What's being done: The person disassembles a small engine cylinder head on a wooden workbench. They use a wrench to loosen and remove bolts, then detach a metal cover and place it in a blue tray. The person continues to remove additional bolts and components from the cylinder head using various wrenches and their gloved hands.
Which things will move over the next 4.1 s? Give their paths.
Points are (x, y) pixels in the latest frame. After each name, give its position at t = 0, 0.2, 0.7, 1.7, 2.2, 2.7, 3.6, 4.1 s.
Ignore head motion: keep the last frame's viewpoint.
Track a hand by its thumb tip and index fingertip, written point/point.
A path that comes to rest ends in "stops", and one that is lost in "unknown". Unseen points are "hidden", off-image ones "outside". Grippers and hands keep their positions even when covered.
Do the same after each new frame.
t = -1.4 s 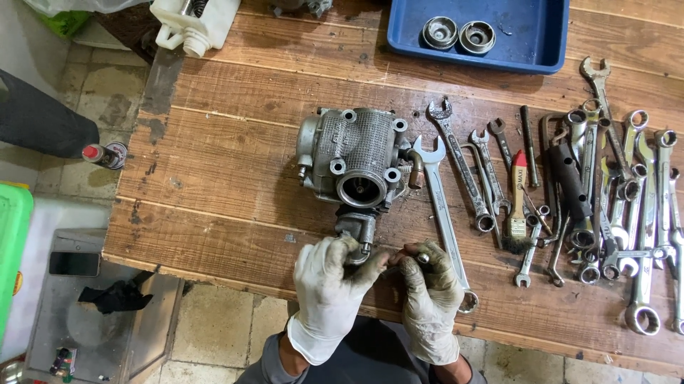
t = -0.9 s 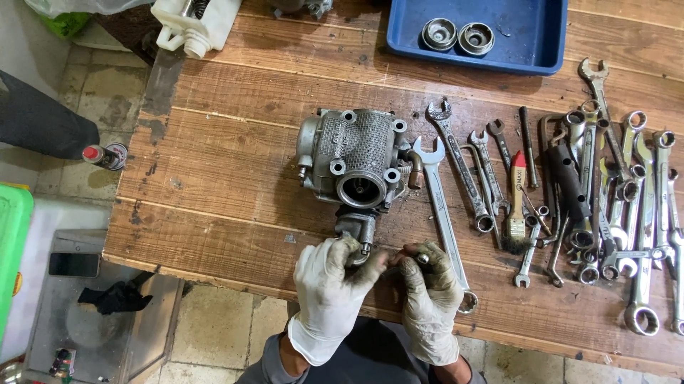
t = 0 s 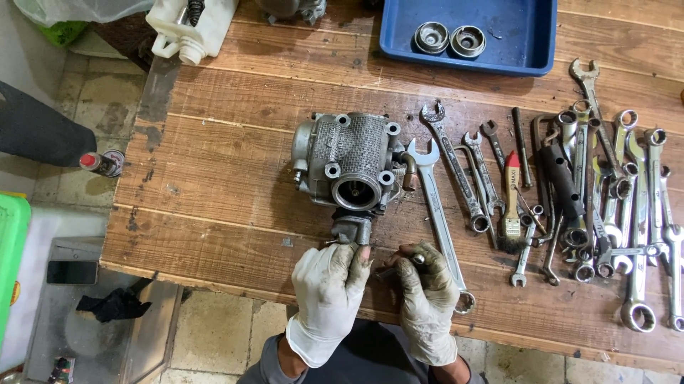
left hand: (365, 250)/(355, 253) (379, 251)/(350, 253) (384, 254)/(352, 254) (366, 249)/(355, 257) (367, 249)/(356, 262) (366, 250)/(358, 260) (368, 255)/(359, 265) (350, 314)/(338, 328)

